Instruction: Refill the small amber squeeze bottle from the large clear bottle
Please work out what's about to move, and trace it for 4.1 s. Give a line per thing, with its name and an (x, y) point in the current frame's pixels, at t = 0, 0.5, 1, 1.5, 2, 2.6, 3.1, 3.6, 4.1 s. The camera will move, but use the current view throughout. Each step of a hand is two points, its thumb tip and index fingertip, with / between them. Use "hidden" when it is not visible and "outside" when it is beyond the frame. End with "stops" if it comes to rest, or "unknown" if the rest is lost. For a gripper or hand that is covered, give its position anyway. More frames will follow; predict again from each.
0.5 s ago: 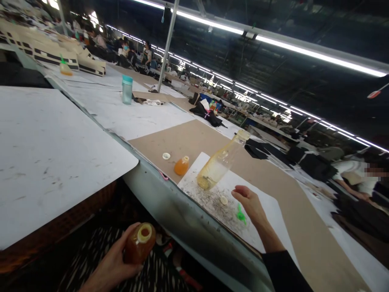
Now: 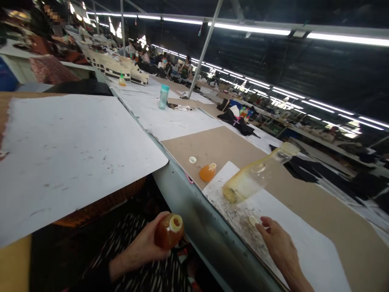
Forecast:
small amber squeeze bottle: (170, 231) (174, 225) (177, 232) (177, 234) (179, 233) (177, 238) (180, 235) stops
small white bottle cap: (253, 221) (253, 222) (254, 223) (201, 226) (194, 227) (188, 231) (190, 231) (194, 225) (192, 228)
left hand: (167, 254)/(174, 216) (174, 247)/(177, 211) (178, 259)/(180, 217) (179, 262)/(180, 221) (176, 258)/(178, 221) (173, 256)/(178, 221) unknown

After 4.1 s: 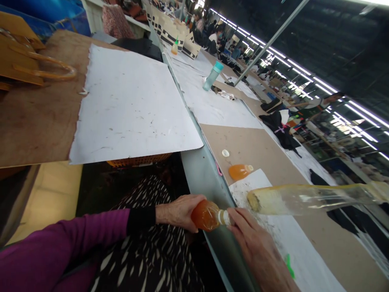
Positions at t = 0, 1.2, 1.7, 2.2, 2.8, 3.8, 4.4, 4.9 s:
small amber squeeze bottle: (206, 216) (209, 212) (211, 219) (206, 214) (205, 227) (212, 225) (212, 220) (210, 216)
small white bottle cap: (226, 217) (227, 215) (230, 219) (224, 217) (230, 234) (231, 228) (230, 226) (227, 221)
left hand: (199, 235)/(208, 210) (200, 225)/(206, 206) (204, 241)/(211, 214) (199, 221)/(206, 203) (197, 243)/(211, 218) (203, 245)/(213, 219) (202, 228)/(209, 210) (201, 226)/(208, 206)
right hand: (233, 224)/(225, 211) (227, 210)/(227, 220) (235, 223)/(229, 210) (228, 214)/(228, 224) (230, 235)/(233, 240) (234, 235)/(231, 221) (232, 227)/(231, 227) (229, 218)/(228, 222)

